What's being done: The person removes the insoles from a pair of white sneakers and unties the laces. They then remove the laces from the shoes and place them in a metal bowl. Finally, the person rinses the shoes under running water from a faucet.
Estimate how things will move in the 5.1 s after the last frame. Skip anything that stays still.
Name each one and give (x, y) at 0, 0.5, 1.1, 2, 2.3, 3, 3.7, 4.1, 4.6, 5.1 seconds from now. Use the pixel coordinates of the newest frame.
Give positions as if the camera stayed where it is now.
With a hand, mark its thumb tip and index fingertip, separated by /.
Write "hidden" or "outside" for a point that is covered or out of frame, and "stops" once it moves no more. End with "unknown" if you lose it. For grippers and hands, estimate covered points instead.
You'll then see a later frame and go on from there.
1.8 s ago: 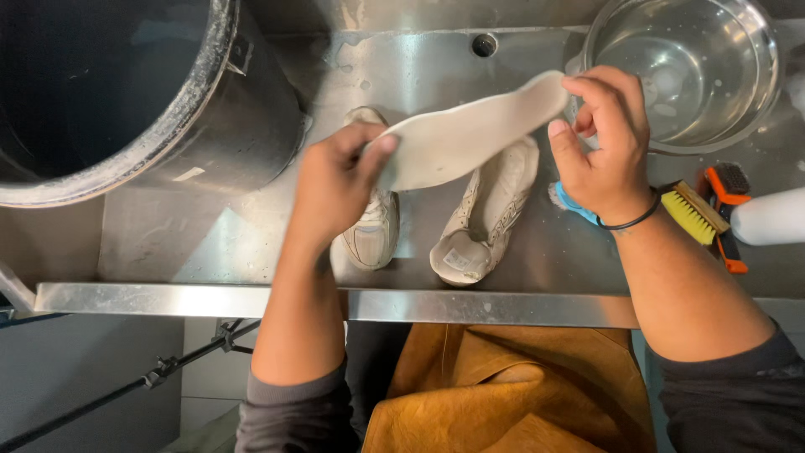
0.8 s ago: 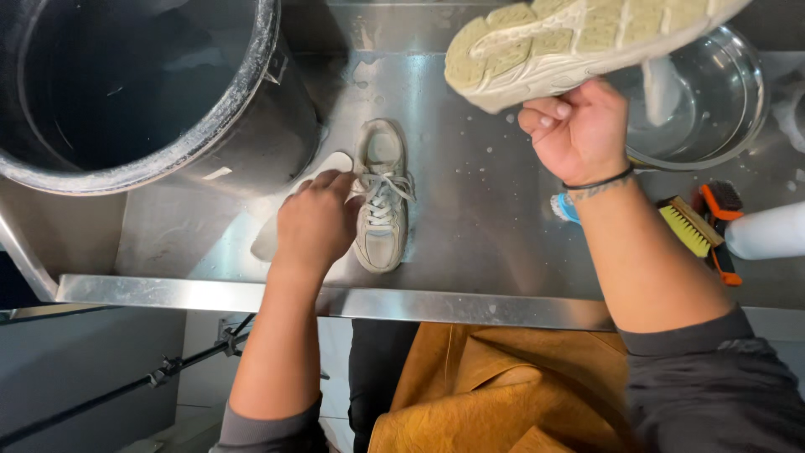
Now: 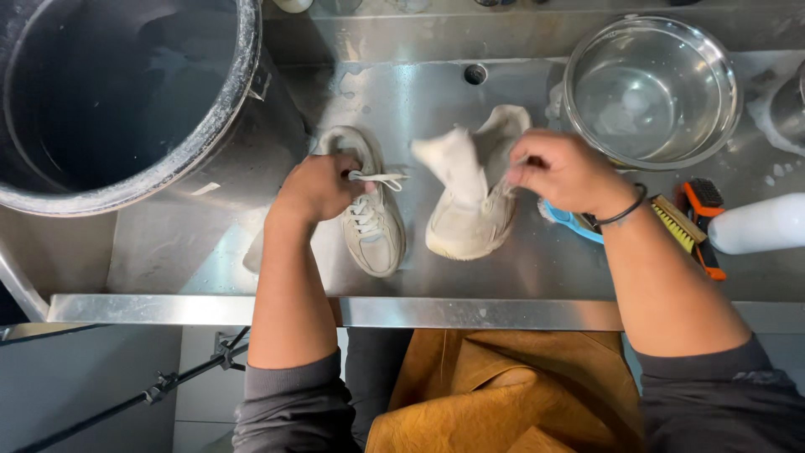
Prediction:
white sneaker without laces: (478, 189) (461, 201) (426, 245) (342, 207) stops
white laced sneaker: (365, 205) (369, 156) (411, 129) (481, 198) (495, 170) (501, 194) (477, 212) (474, 214) stops
white shoelace: (371, 186) (330, 152) (362, 91) (472, 167) (468, 129) (490, 150) (503, 166) (528, 163) (545, 168) (497, 180)
left hand: (368, 185)/(359, 173) (323, 103)/(344, 91) (370, 104)/(374, 85) (462, 133)/(455, 168) (430, 131)/(440, 150) (481, 152)/(463, 191) (485, 200)/(490, 183) (482, 199)/(479, 188) (487, 181)/(491, 179) (488, 184)/(502, 145)
right hand: (505, 171)/(510, 168) (478, 210)/(483, 205) (444, 229)/(445, 225) (547, 216)/(543, 206) (506, 192)/(494, 150) (524, 210)/(501, 196) (500, 169)/(503, 164) (598, 116)/(595, 140) (607, 153)/(580, 155) (492, 204)/(490, 176)

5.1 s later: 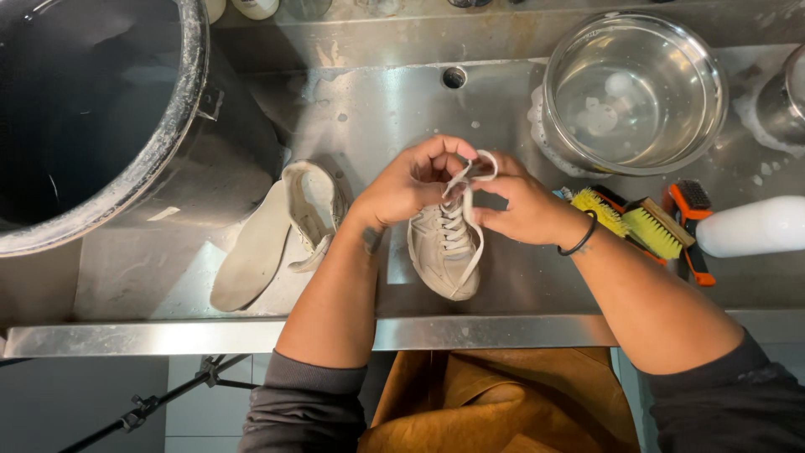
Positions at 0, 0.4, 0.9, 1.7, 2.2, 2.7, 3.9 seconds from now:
white laced sneaker: (445, 233) (450, 219) (450, 219) (456, 233) (456, 235) (459, 234) (468, 237)
white shoelace: (463, 201) (466, 187) (461, 211) (464, 227) (468, 216) (474, 208) (475, 218)
left hand: (462, 197)/(475, 156) (399, 113)/(436, 131) (416, 172)/(430, 157) (438, 200)/(446, 197) (444, 204)/(447, 194) (448, 206)/(447, 193) (471, 218)/(469, 207)
right hand: (469, 216)/(466, 187) (615, 129)/(588, 191) (480, 193)/(475, 185) (456, 209)/(459, 208) (479, 209)/(468, 192) (499, 172)/(502, 165) (490, 191)/(488, 182)

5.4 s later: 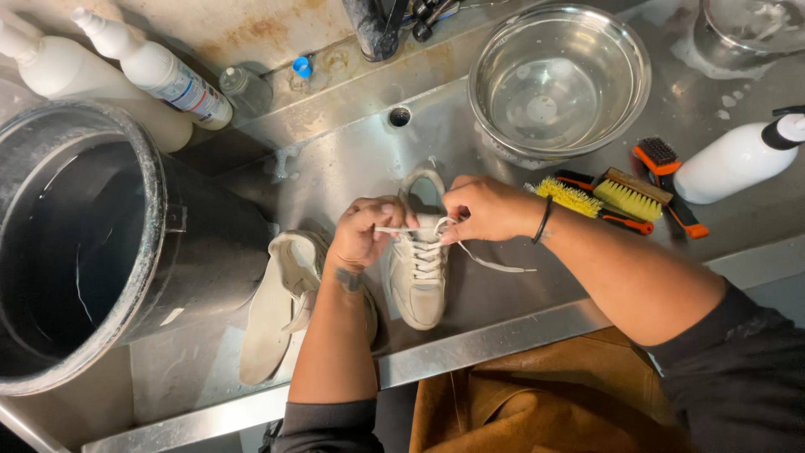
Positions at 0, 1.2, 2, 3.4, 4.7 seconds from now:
white shoelace: (428, 239) (430, 250) (410, 241) (429, 257) (435, 261)
left hand: (392, 208)/(379, 237) (390, 208)/(407, 192) (342, 180)/(349, 183) (423, 261)/(413, 225) (437, 274)/(418, 215)
right hand: (446, 241)/(461, 220) (439, 240)/(452, 222) (436, 208)/(432, 200) (434, 236)/(429, 238) (443, 247)/(437, 247)

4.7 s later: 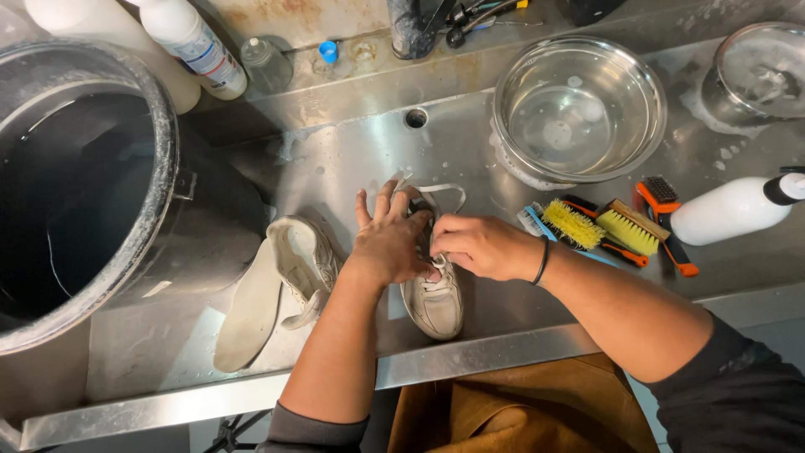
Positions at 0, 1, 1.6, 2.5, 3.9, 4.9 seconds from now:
left hand: (441, 280)/(428, 219) (438, 280)/(418, 226) (430, 281)/(399, 225) (412, 243)/(410, 220) (422, 259)/(427, 245) (428, 254)/(426, 253)
right hand: (449, 254)/(443, 253) (451, 251)/(465, 253) (437, 261)/(456, 261) (435, 253)/(430, 248) (468, 243)/(440, 233) (444, 258)/(445, 250)

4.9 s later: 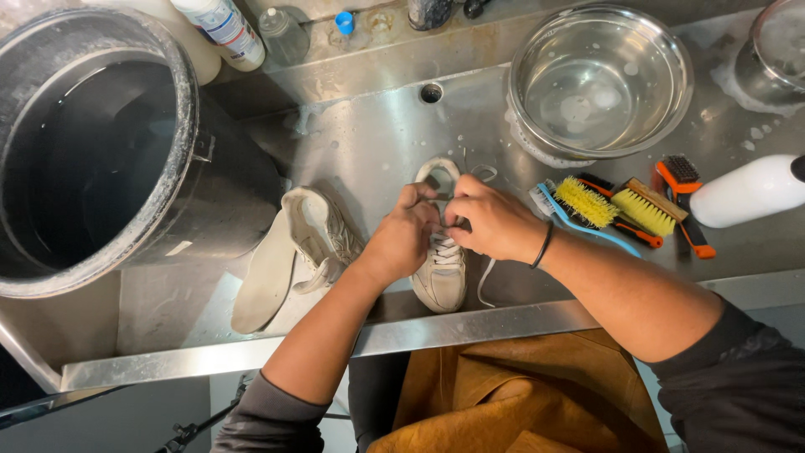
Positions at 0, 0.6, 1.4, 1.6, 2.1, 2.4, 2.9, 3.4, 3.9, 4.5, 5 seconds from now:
white laced sneaker: (439, 239) (450, 239) (450, 238) (450, 241) (446, 232) (450, 241) (438, 235) (428, 239) (433, 232) (433, 232) (457, 224)
white shoelace: (445, 245) (455, 245) (453, 243) (452, 247) (449, 239) (442, 239) (442, 231) (421, 239) (427, 231) (434, 234) (425, 219)
left hand: (437, 227)/(435, 226) (436, 246)/(429, 223) (439, 230)/(441, 221) (432, 231)/(427, 227) (431, 220)/(429, 217) (431, 240)/(426, 222) (429, 221)/(425, 221) (400, 228)/(398, 235) (391, 222)/(394, 211) (415, 226)/(413, 221) (337, 174)/(334, 192)
right hand: (452, 231)/(454, 223) (443, 232)/(447, 229) (444, 255)/(454, 235) (433, 247)/(442, 218) (439, 224)/(447, 224) (441, 227)/(443, 236) (426, 226)/(434, 193) (441, 248)/(446, 201) (454, 243)/(455, 208) (450, 243)/(454, 211) (475, 208)/(485, 201)

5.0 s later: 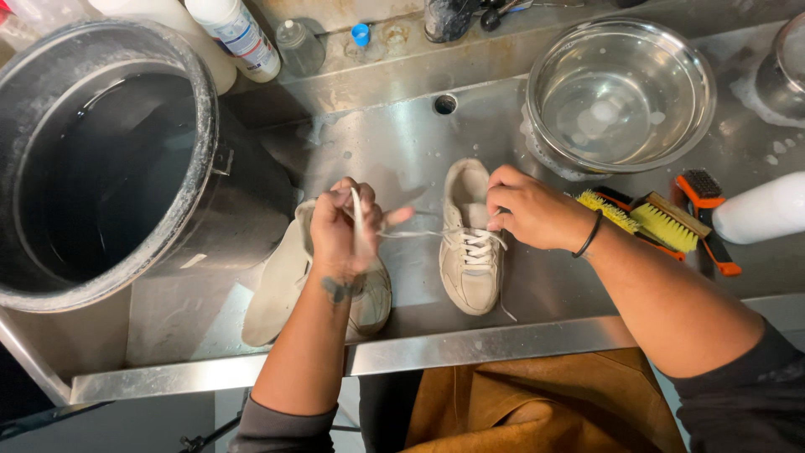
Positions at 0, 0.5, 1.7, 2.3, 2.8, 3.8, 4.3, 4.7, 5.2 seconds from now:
white laced sneaker: (470, 239) (471, 242) (451, 248) (440, 252) (446, 252) (448, 251) (450, 250) (441, 232) (453, 254)
white shoelace: (440, 235) (473, 243) (457, 243) (457, 244) (471, 233) (459, 251) (459, 255) (448, 233) (457, 261)
left hand: (351, 190)/(347, 208) (468, 258)/(464, 213) (439, 272)/(422, 250) (434, 272)/(420, 250) (438, 274)/(424, 250) (450, 242)/(437, 242) (441, 234)/(440, 237) (419, 206)/(397, 216) (411, 235)/(428, 243)
right hand: (489, 223)/(499, 216) (472, 231)/(475, 226) (502, 213)/(509, 229) (492, 228)/(506, 234) (566, 141)/(574, 173) (461, 218)/(463, 219) (462, 223)/(474, 220) (473, 212)/(486, 216) (471, 228)/(487, 230)

